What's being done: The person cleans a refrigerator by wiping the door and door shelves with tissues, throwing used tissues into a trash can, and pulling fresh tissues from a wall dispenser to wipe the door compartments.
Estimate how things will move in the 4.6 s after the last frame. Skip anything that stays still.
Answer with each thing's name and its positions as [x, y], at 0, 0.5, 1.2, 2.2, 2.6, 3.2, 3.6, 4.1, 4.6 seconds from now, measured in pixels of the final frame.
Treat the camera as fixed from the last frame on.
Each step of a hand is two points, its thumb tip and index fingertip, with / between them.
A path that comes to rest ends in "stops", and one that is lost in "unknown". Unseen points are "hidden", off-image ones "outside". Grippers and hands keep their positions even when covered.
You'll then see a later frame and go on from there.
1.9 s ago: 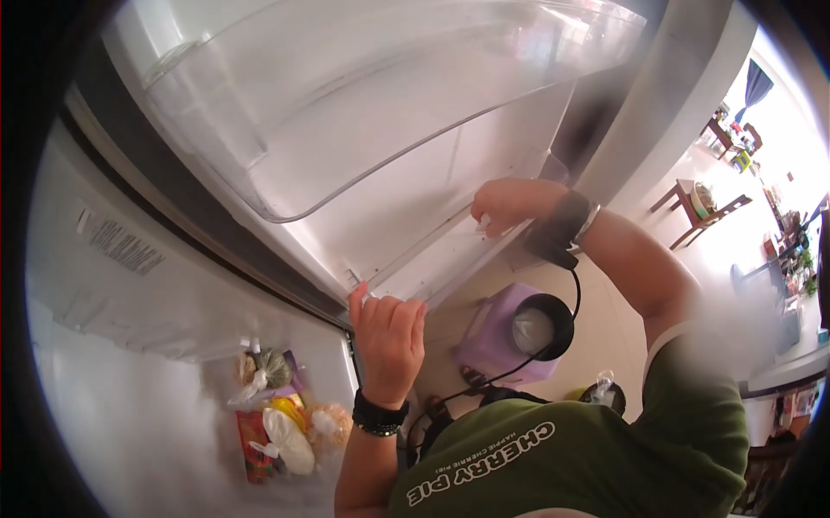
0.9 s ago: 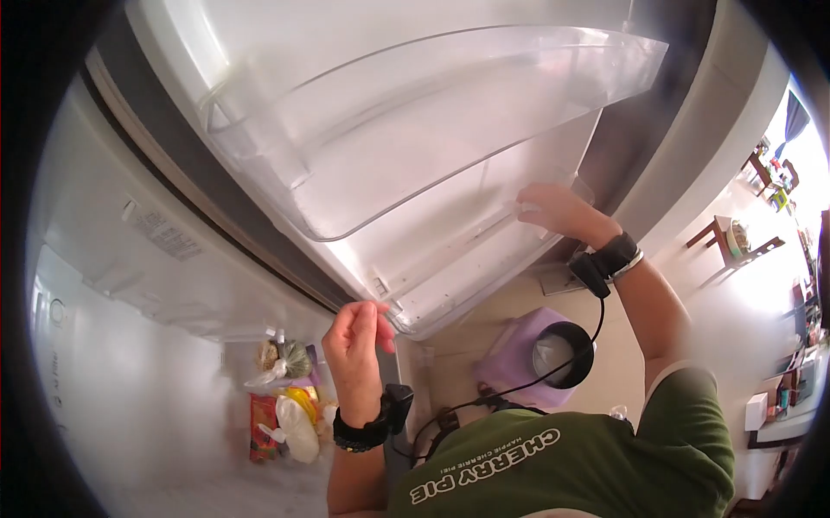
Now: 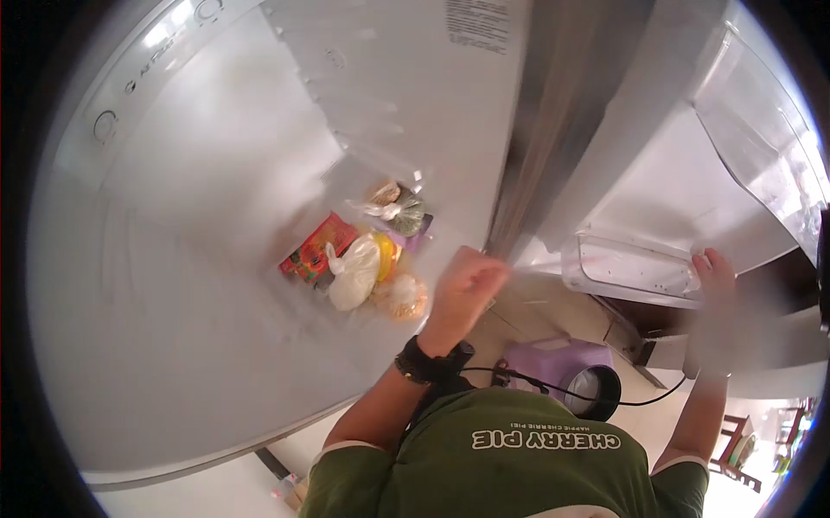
white tissue: [698, 253] [704, 264] [711, 281] [694, 283] [637, 251] [660, 266] hidden hidden hidden
refrigerator door with clear shelves: [687, 175] [685, 170] [647, 160] [656, 155] [657, 157] [673, 156] [670, 157] [673, 155] [661, 152]
left hand: [494, 274]/[495, 261] [341, 289]/[347, 287] [340, 283]/[322, 274] [606, 282]/[634, 281] [606, 281]/[635, 279] [608, 280]/[635, 279] [608, 282]/[633, 281] [607, 283]/[632, 282] [600, 287]/[632, 281]
right hand: [697, 261]/[706, 254] [697, 264]/[706, 256] [716, 271]/[721, 258] [696, 260]/[696, 261] [654, 250]/[650, 246] [676, 254]/[675, 252] [652, 250]/[653, 249] [664, 262]/[668, 259] [601, 241]/[596, 228]

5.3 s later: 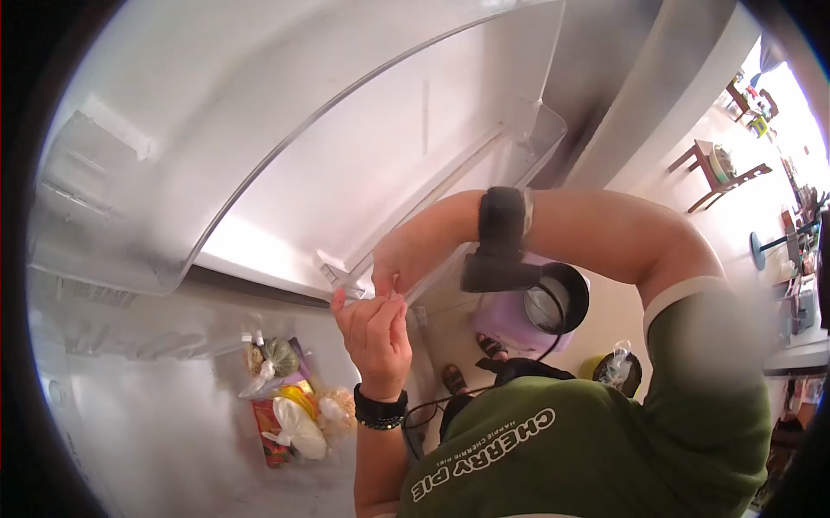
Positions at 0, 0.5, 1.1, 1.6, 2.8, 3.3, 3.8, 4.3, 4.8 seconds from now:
white tissue: [379, 287] [470, 140] [495, 140] [517, 152] [401, 272] [390, 290] stops
refrigerator door with clear shelves: [324, 123] [323, 131] [318, 121] [322, 132] [322, 157] [317, 129] [296, 120] [292, 125] [301, 131]
left hand: [400, 303]/[397, 299] [400, 302]/[396, 293] [399, 300]/[396, 295] [399, 304]/[396, 300] [399, 317]/[397, 312] [406, 303]/[402, 298] [406, 291]/[403, 287] [407, 286]/[399, 281] [408, 297]/[389, 299]
right hand: [404, 286]/[386, 297] [490, 130]/[464, 125] [506, 136]/[507, 136] [518, 137]/[519, 138] [417, 277]/[405, 275] [421, 276]/[393, 292] [409, 289]/[405, 289] [404, 283]/[410, 276] [388, 298]/[391, 305]

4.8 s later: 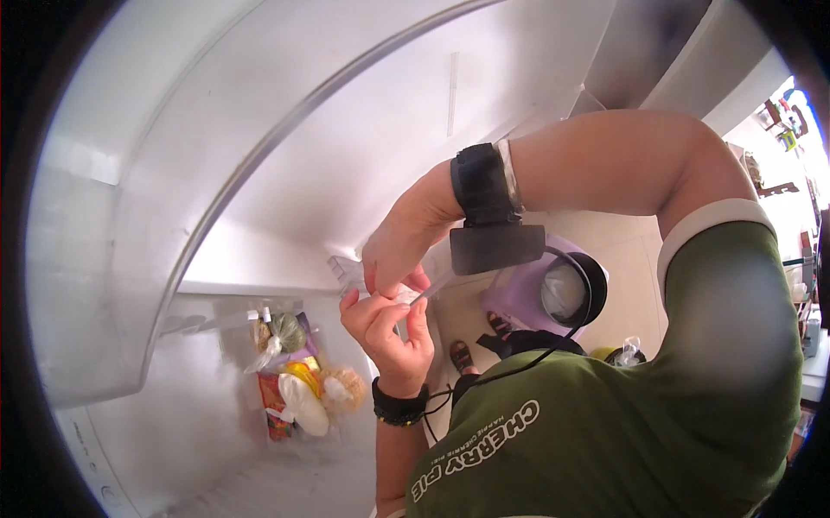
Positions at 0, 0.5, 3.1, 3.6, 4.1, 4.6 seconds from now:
white tissue: [406, 294] hidden [653, 394] [656, 391] [701, 345] [521, 95]
refrigerator door with clear shelves: [305, 110] [304, 108] [505, 135] [513, 65] [412, 61] [341, 68]
left hand: [420, 300]/[400, 305] [422, 296]/[388, 295] [420, 327]/[417, 306] [449, 360]/[448, 339] [423, 333]/[412, 310] [411, 305]/[404, 297]
right hand: [399, 301]/[402, 303] [398, 310]/[399, 306] [659, 394]/[653, 394] [663, 394]/[661, 392] [709, 349]/[708, 339] [544, 91]/[533, 76]

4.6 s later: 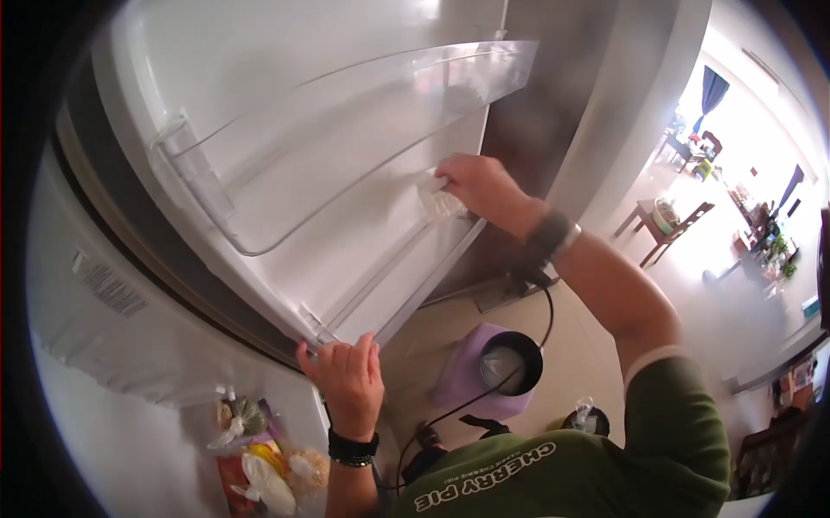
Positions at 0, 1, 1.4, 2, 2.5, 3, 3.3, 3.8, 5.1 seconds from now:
white tissue: [438, 196] [446, 202] hidden hidden hidden [352, 327] [370, 297] [396, 256] hidden
refrigerator door with clear shelves: [331, 175] [331, 183] [326, 196] [325, 195] [322, 201] [329, 199] [326, 196] [313, 195] [319, 185]
right hand: [453, 190]/[446, 182] [447, 200]/[435, 192] [447, 230]/[439, 228] [437, 224]/[438, 224] [412, 243]/[413, 246] [356, 313]/[354, 310] [440, 210]/[437, 207] [401, 245]/[393, 238] [354, 285]/[355, 285]

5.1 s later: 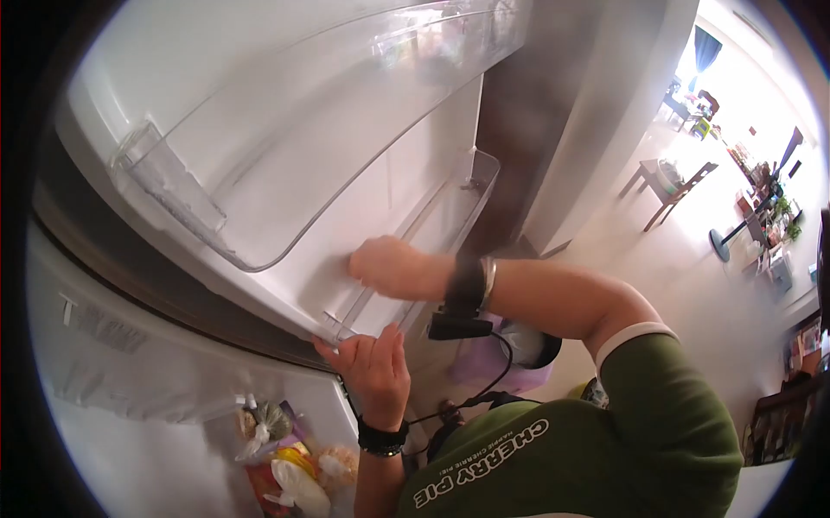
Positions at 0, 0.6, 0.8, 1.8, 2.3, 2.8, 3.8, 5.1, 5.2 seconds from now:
white tissue: hidden [453, 170] [455, 186] hidden hidden hidden [467, 196] [435, 222] [432, 223]
refrigerator door with clear shelves: [318, 175] [318, 181] [324, 170] [341, 178] [345, 179] [364, 170] [357, 175] [326, 189] [332, 187]
right hand: [368, 277]/[368, 277] [467, 198]/[464, 198] [473, 204]/[471, 202] [469, 173]/[465, 171] [478, 189]/[478, 186] [488, 199]/[489, 193] [460, 202]/[458, 198] [425, 217]/[427, 212] [418, 231]/[419, 226]

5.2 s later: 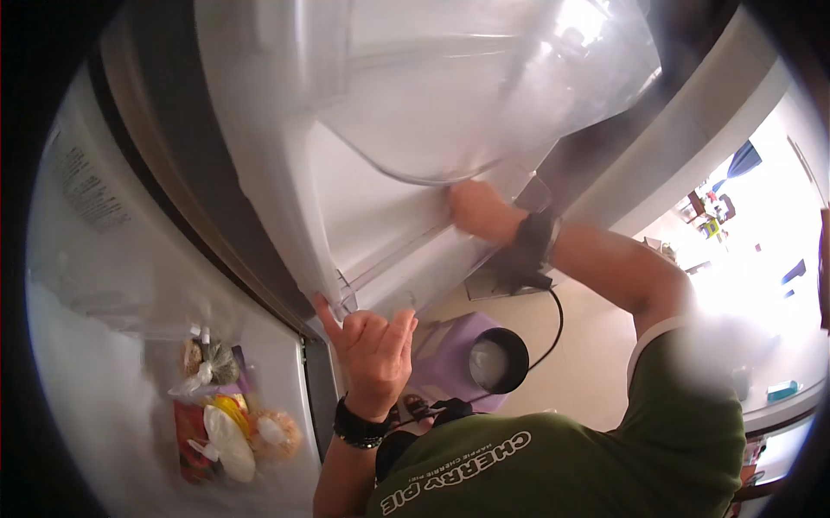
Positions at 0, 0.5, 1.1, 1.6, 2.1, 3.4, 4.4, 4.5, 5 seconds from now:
white tissue: [464, 220] [450, 221] [431, 222] [453, 219] [475, 216] [471, 210] [479, 203] [449, 209] [443, 218]
right hand: [450, 222]/[451, 218] [427, 238]/[431, 233] [434, 238]/[442, 233] [491, 196]/[490, 192] [476, 217]/[476, 213] [481, 217]/[482, 218] [477, 218]/[487, 216] [453, 230]/[463, 229] [466, 225]/[465, 225]

